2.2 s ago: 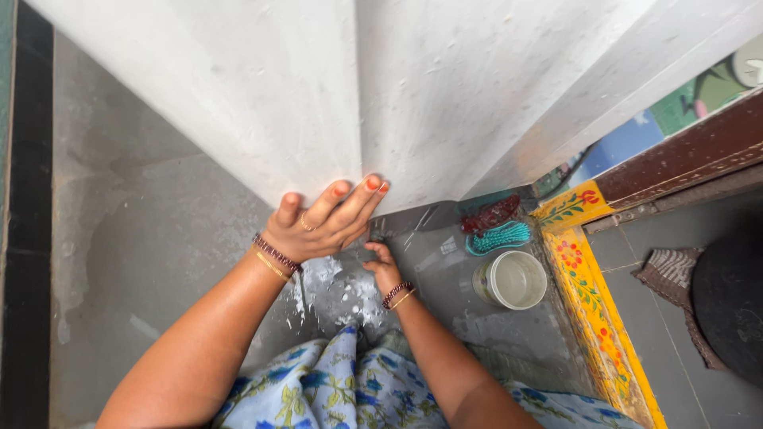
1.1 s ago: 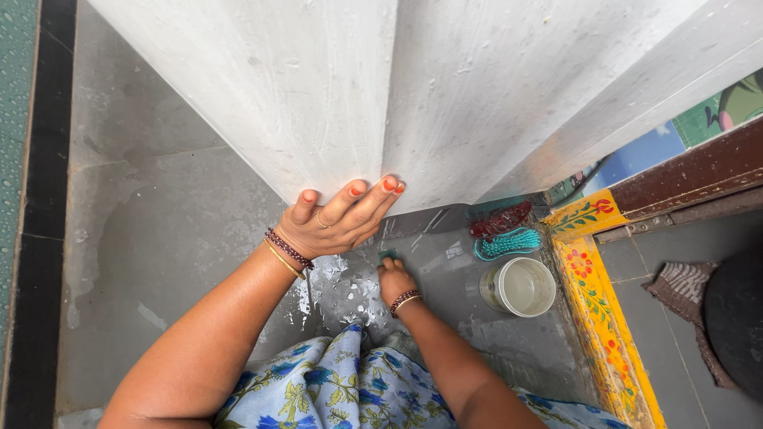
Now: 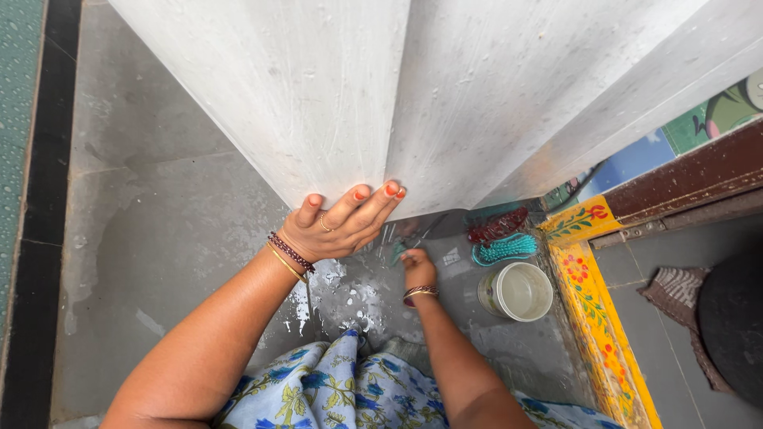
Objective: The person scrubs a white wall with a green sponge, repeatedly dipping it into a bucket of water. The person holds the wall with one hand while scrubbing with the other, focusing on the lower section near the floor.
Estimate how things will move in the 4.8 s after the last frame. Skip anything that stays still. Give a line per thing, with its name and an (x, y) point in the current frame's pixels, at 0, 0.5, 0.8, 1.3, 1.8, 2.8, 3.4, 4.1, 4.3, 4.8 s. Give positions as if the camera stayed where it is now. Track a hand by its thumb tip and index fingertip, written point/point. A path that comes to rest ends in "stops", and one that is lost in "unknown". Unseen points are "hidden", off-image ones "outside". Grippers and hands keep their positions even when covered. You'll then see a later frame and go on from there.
green scrub sponge: (399, 251) (386, 245) (417, 240) (409, 240) (407, 244) (424, 234) (419, 225) (410, 231) (422, 226) (470, 215)
right hand: (403, 255)/(407, 252) (390, 249)/(393, 243) (416, 240)/(418, 234) (402, 244)/(406, 231) (404, 249)/(409, 239) (425, 233)/(428, 229) (411, 232)/(416, 232) (401, 238)/(399, 237) (421, 225)/(421, 228) (406, 230)/(407, 230)

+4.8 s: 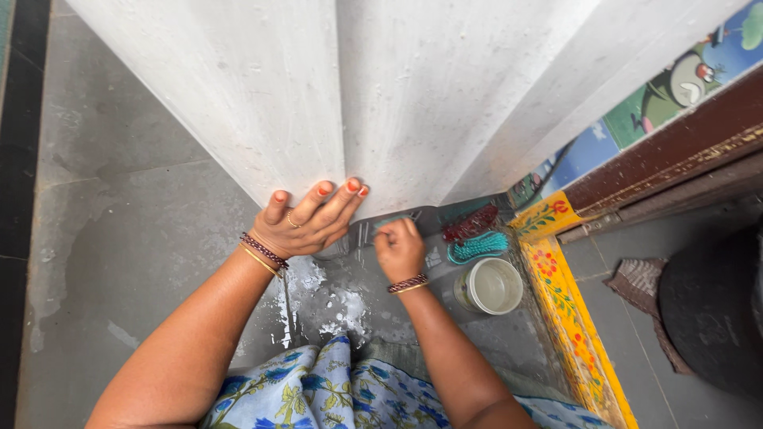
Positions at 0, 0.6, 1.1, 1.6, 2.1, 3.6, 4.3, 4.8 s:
green scrub sponge: (442, 215) (492, 201) (366, 223) (373, 235) (405, 219) (451, 225) (481, 210) (481, 207)
right hand: (381, 233)/(381, 232) (492, 200)/(493, 202) (352, 235)/(355, 233) (366, 245)/(367, 245) (396, 231)/(399, 232) (453, 225)/(460, 222) (479, 212)/(486, 208) (478, 207)/(490, 206)

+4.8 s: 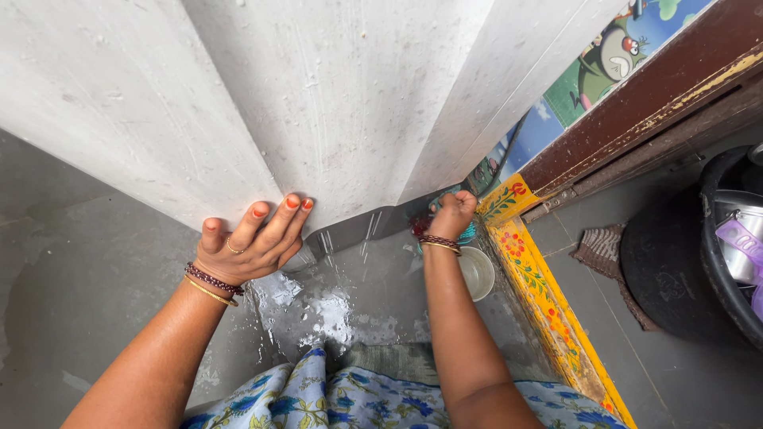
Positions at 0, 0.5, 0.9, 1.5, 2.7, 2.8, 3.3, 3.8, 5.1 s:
green scrub sponge: (445, 197) (455, 190) (422, 201) (443, 192) (433, 206) (401, 222) (397, 229) (394, 232) (467, 177)
right hand: (442, 197)/(453, 195) (449, 192)/(462, 190) (415, 204)/(425, 198) (436, 199)/(446, 195) (432, 209)/(437, 206) (398, 226)/(406, 223) (400, 231)/(406, 225) (390, 232)/(401, 230) (459, 185)/(471, 173)

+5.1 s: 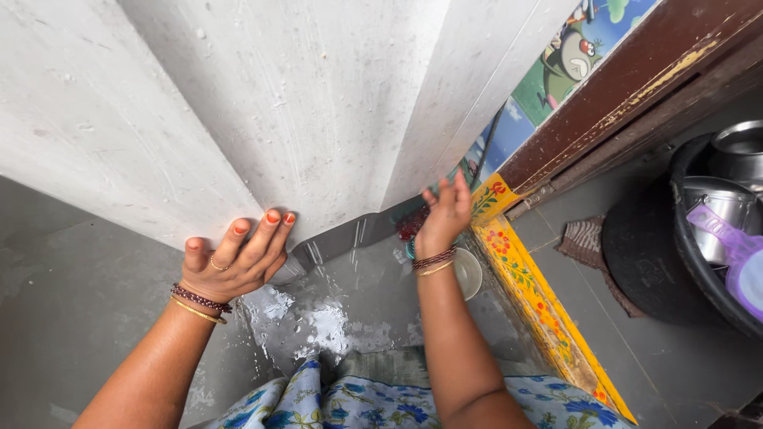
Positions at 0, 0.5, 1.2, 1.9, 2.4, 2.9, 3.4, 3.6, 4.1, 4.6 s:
green scrub sponge: (451, 181) (451, 187) (415, 206) (411, 197) (369, 239) (362, 233) (366, 233) (354, 241) (315, 245) (351, 211)
right hand: (443, 189)/(454, 177) (444, 189)/(458, 177) (411, 212)/(420, 207) (413, 202)/(420, 199) (374, 234)/(382, 234) (359, 239)/(363, 234) (346, 258)/(365, 226) (338, 251)/(355, 231) (308, 258)/(310, 251) (358, 216)/(354, 213)

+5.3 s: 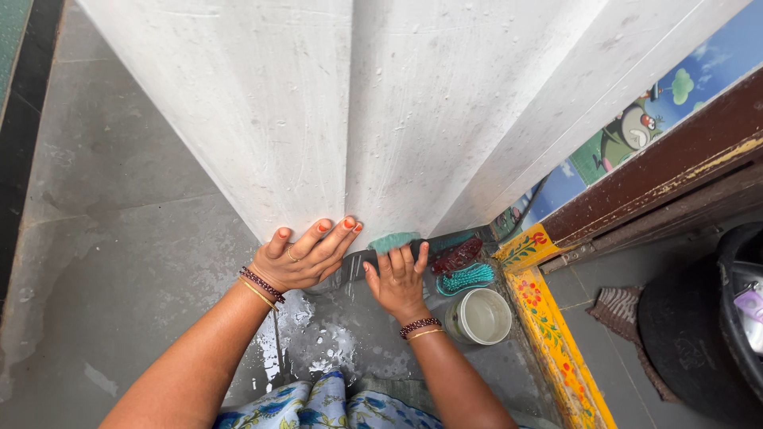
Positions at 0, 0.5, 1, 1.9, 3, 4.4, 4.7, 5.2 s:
green scrub sponge: (393, 242) (404, 239) (394, 244) (407, 176) (382, 225) (433, 203) (520, 80) (485, 110)
left hand: (347, 252)/(359, 221) (344, 253)/(359, 222) (344, 255)/(359, 224) (352, 274)/(353, 239) (345, 264)/(348, 241) (341, 251)/(349, 224) (342, 253)/(350, 227) (339, 257)/(347, 234)
right hand: (361, 261)/(375, 237) (359, 261)/(390, 231) (351, 272)/(379, 241) (361, 227)/(378, 196) (352, 245)/(357, 227) (375, 232)/(419, 203) (414, 158)/(487, 100) (403, 175)/(457, 117)

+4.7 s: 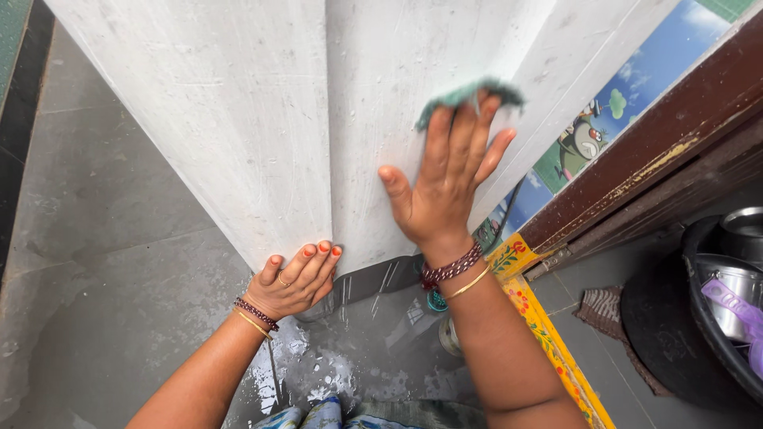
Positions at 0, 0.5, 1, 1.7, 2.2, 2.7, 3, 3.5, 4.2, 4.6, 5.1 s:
green scrub sponge: (470, 101) (443, 129) (386, 225) (358, 176) (295, 145) (268, 196) (184, 166) (327, 292) (335, 299) (263, 270) (293, 281)
left hand: (332, 271)/(337, 245) (330, 275)/(334, 252) (328, 274)/(329, 258) (323, 280)/(323, 267) (287, 290)/(283, 286) (343, 276)/(249, 212) (290, 210)/(165, 181) (305, 322)/(334, 304) (309, 317)/(338, 303) (296, 318)/(270, 283) (286, 302)/(305, 291)
right hand: (387, 176)/(443, 121) (378, 193)/(419, 137) (348, 258)/(360, 228) (323, 230)/(327, 191) (275, 215)/(267, 178) (287, 256)/(275, 229) (385, 204)/(407, 169) (386, 204)/(412, 169) stops

